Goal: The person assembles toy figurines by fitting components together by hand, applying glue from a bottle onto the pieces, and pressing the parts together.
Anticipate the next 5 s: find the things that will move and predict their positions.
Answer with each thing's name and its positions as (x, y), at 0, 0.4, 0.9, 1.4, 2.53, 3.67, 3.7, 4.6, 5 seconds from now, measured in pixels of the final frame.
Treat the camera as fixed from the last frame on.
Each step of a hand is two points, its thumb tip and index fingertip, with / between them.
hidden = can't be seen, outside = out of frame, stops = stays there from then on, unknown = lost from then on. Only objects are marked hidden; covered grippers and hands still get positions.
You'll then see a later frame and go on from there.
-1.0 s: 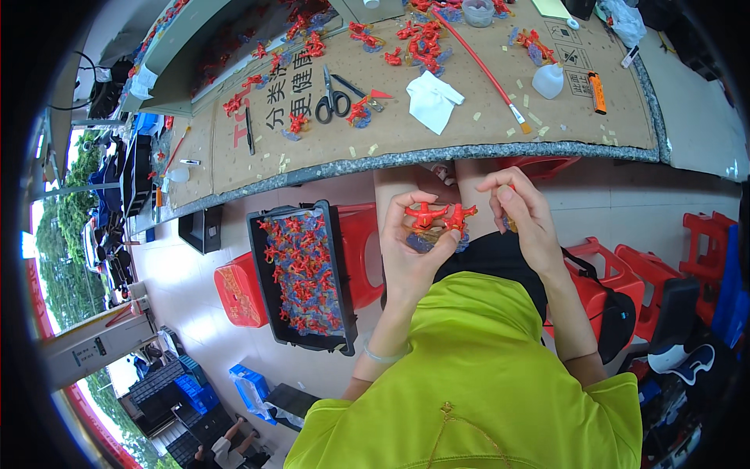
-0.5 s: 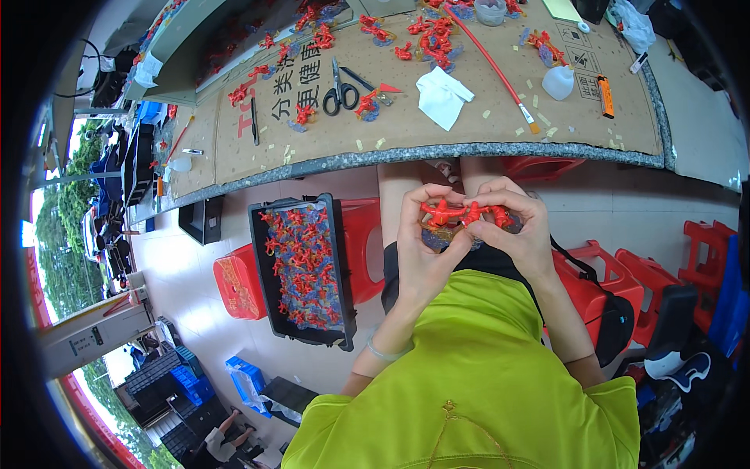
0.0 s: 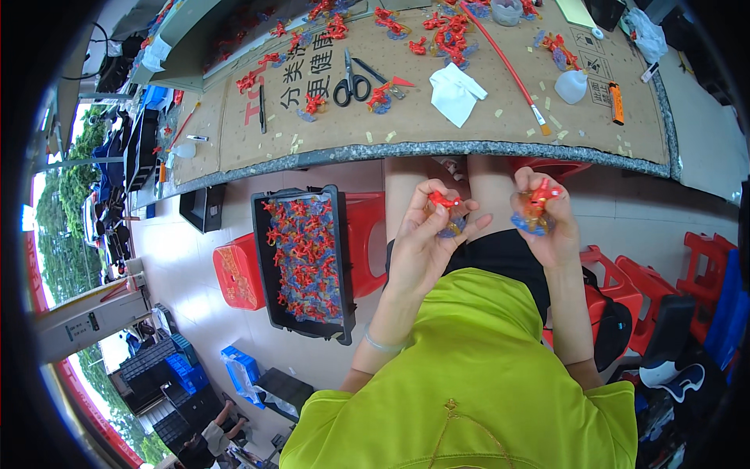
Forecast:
red toy figurine with blue and amber base: (446, 210) (432, 208) (435, 219) (458, 235) (456, 216) (457, 217) (457, 217) (441, 203) (438, 210)
red toy figurine with blue and amber base: (536, 208) (542, 208) (509, 222) (481, 234) (499, 212) (485, 214) (485, 214) (479, 213) (469, 214)
red toy figurine with blue and amber base: hidden hidden hidden (505, 215) (532, 202) (518, 209) (518, 209) (517, 209) (512, 208)
left hand: (443, 205)/(444, 190) (411, 198)/(432, 180) (422, 200)/(451, 187) (448, 224)/(460, 205) (441, 210)/(462, 208) (446, 216)/(461, 206) (447, 216)/(460, 204) (464, 217)/(458, 192) (469, 223)/(457, 197)
right hand: (547, 202)/(529, 186) (561, 204)/(538, 190) (515, 219)/(505, 206) (477, 240)/(478, 226) (504, 203)/(500, 199) (481, 215)/(484, 210) (482, 215)/(484, 209) (495, 199)/(476, 197) (489, 196)/(480, 192)

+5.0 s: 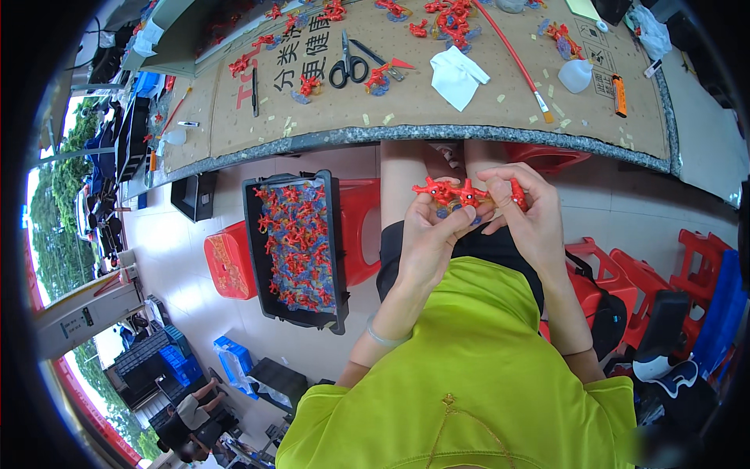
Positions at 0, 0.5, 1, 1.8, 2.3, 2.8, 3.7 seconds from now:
red toy figurine with blue and amber base: (438, 195) (409, 187) (421, 185) (434, 177) (427, 180) (433, 183) (378, 202)
red toy figurine with blue and amber base: (471, 199) (443, 185) (449, 183) (453, 176) (446, 181) (451, 180) (391, 207)
red toy figurine with blue and amber base: (516, 195) (500, 183) (484, 194) (462, 206) (475, 194) (475, 192) (388, 225)
left hand: (470, 209)/(458, 182) (439, 191)/(423, 171) (448, 188)/(439, 174) (450, 204)/(451, 163) (443, 195)/(447, 167) (442, 198)/(457, 176) (365, 198)/(383, 191)
right hand: (493, 181)/(483, 177) (484, 214)/(496, 153) (470, 228)/(487, 173) (477, 218)/(498, 196) (477, 222)/(516, 180) (473, 226)/(523, 172) (425, 172)/(410, 149)

